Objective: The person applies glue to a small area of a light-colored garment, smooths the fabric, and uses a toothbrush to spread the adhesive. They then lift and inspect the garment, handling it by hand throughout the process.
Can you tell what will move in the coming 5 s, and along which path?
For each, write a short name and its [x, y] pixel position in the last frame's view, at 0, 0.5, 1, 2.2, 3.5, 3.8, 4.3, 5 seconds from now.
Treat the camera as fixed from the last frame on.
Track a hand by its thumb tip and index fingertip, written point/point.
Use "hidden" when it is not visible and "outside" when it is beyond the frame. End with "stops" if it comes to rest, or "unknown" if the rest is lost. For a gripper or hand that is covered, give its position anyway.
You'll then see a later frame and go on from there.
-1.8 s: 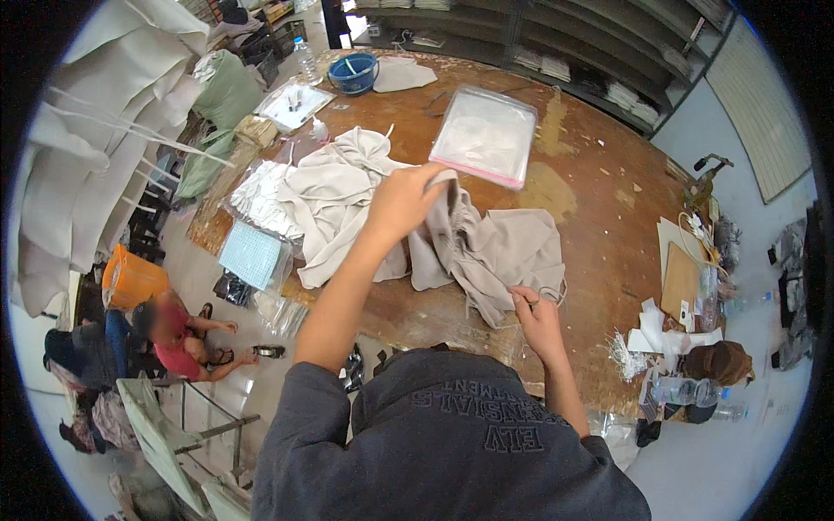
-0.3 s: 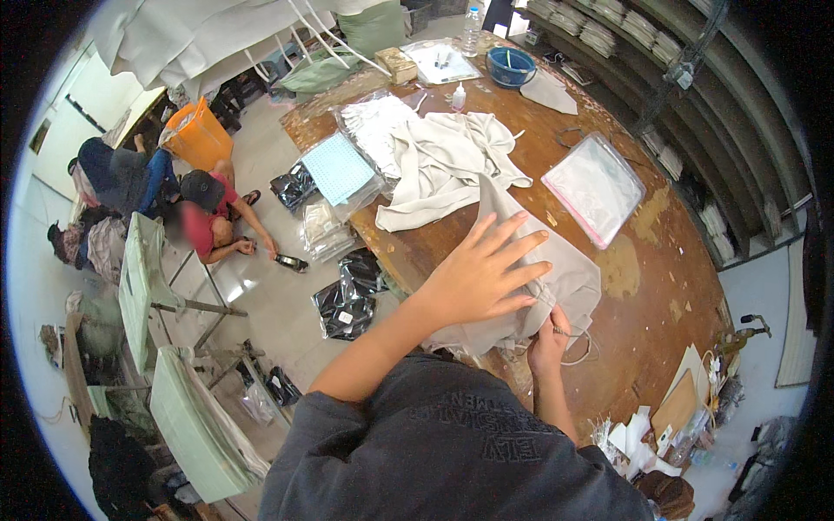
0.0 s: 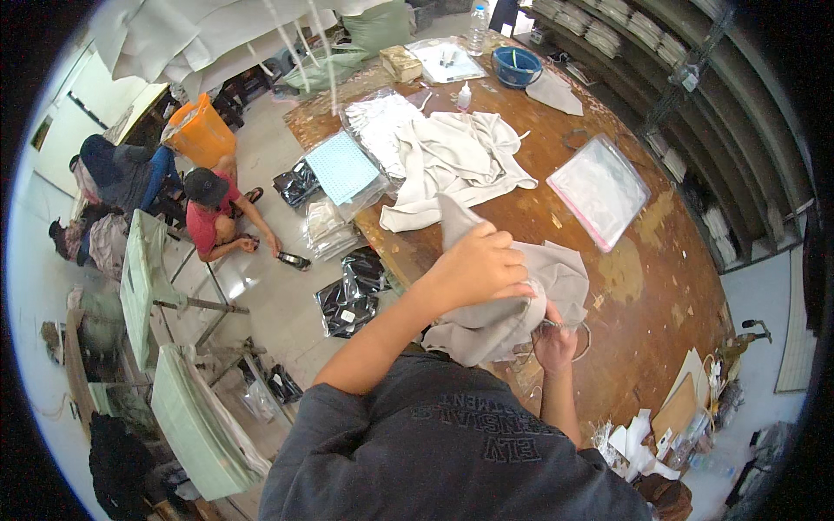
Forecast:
taupe drawstring garment on a hanger: [508, 297] [506, 291] [518, 273] [637, 138] [624, 102] [628, 106] [623, 142] [627, 131]
left hand: [526, 297]/[510, 281] [517, 276]/[498, 260] [536, 211]/[513, 206] outside unknown
right hand: [547, 324]/[532, 288] [493, 322]/[491, 301] [554, 304]/[559, 281] [665, 244]/[680, 228] [672, 247]/[693, 247] [652, 234]/[658, 225] [661, 304]/[660, 276] [659, 289]/[658, 283]

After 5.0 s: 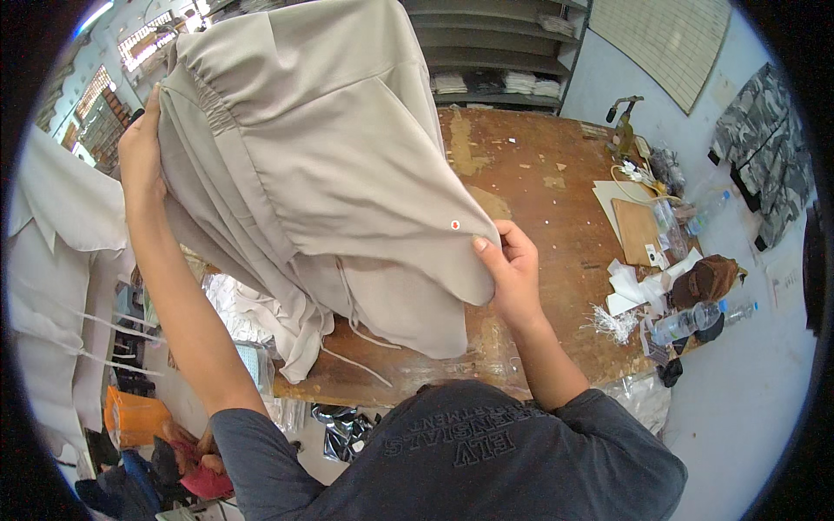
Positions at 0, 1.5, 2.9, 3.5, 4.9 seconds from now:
taupe drawstring garment on a hanger: [313, 182] [305, 174] [280, 166] [292, 163] [274, 167]
small red and white sticker: [455, 224] [388, 292] [423, 188] [439, 192] [457, 172]
left hand: [157, 89]/[176, 105] [159, 92]/[179, 103] [116, 87]/[138, 98] [108, 64]/[127, 70] [86, 67]/[105, 77]
right hand: [476, 238]/[473, 232] [416, 306]/[405, 295] [446, 229]/[451, 216] [441, 189]/[451, 185] [457, 175]/[463, 172]

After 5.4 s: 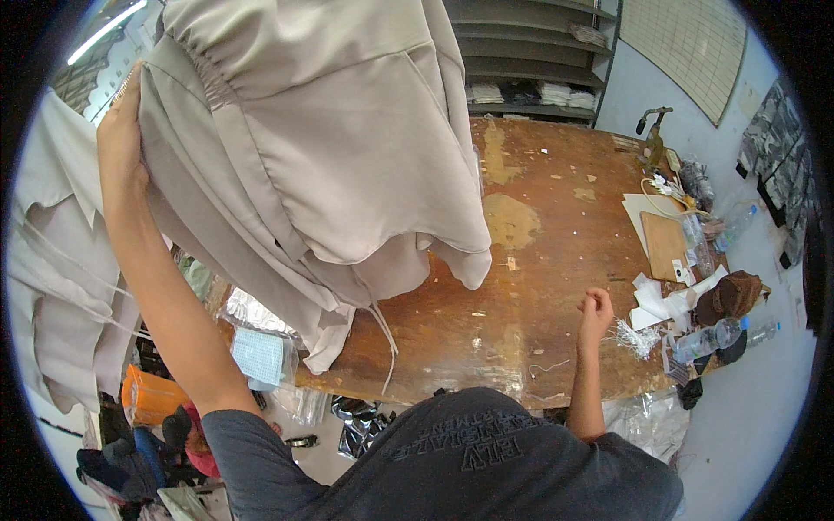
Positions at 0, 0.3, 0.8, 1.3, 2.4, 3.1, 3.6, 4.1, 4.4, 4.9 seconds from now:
taupe drawstring garment on a hanger: [306, 163] [319, 152] [260, 183] [96, 271] [75, 171] [93, 211] [113, 244] stops
cream garment with elastic waistband: [323, 346] [323, 346] [323, 346] [323, 346] [323, 346] [323, 346] [323, 346] [307, 273] [312, 269] [350, 296]
left hand: [140, 68]/[156, 74] [151, 55]/[169, 62] [76, 123]/[87, 167] unknown
right hand: [590, 296]/[588, 293] [595, 314]/[593, 311] [545, 273]/[543, 274] [417, 229]/[418, 229] [406, 322]/[413, 323] [426, 352]/[432, 351] [438, 388]/[441, 388] [435, 392]/[440, 392] [439, 396]/[441, 396] [436, 383]/[435, 377]

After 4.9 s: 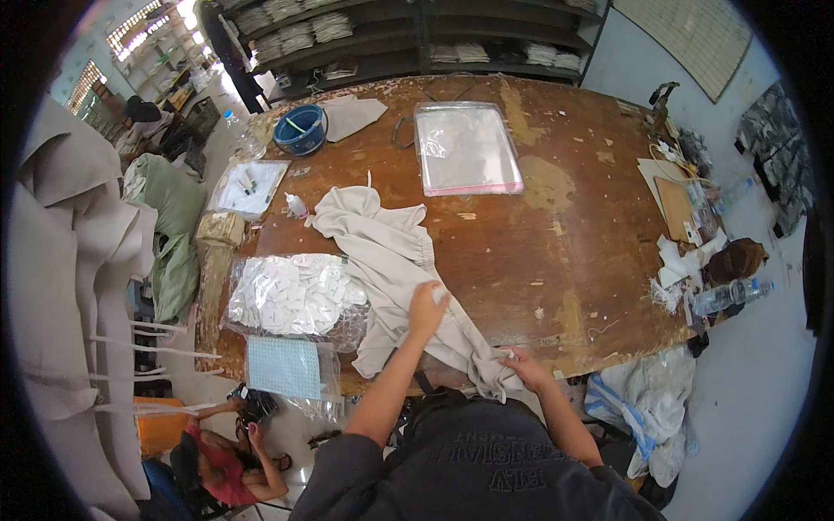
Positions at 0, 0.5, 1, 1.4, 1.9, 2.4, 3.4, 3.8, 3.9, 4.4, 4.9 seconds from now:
cream garment with elastic waistband: [397, 280] [392, 269] [457, 293] [515, 313] [551, 333] [587, 350] [690, 263] [623, 247] [596, 266] [333, 286] [156, 249]
left hand: [451, 296]/[438, 286] [431, 291]/[416, 280] [517, 363]/[525, 345] [477, 353]/[486, 318] [506, 309]/[517, 275] [520, 323]/[543, 301] [603, 117]/[615, 108] [528, 115]/[529, 102] [490, 181]/[490, 168] [178, 325]/[170, 311] [72, 328]/[58, 312]
right hand: [499, 361]/[493, 354] [486, 384]/[473, 382] [524, 325]/[535, 303] [542, 338]/[538, 318] [549, 347]/[555, 317] [630, 351]/[649, 327] [754, 252]/[755, 240] [710, 243]/[711, 224] [683, 242]/[682, 225] [311, 105]/[270, 118] [210, 130]/[183, 141]

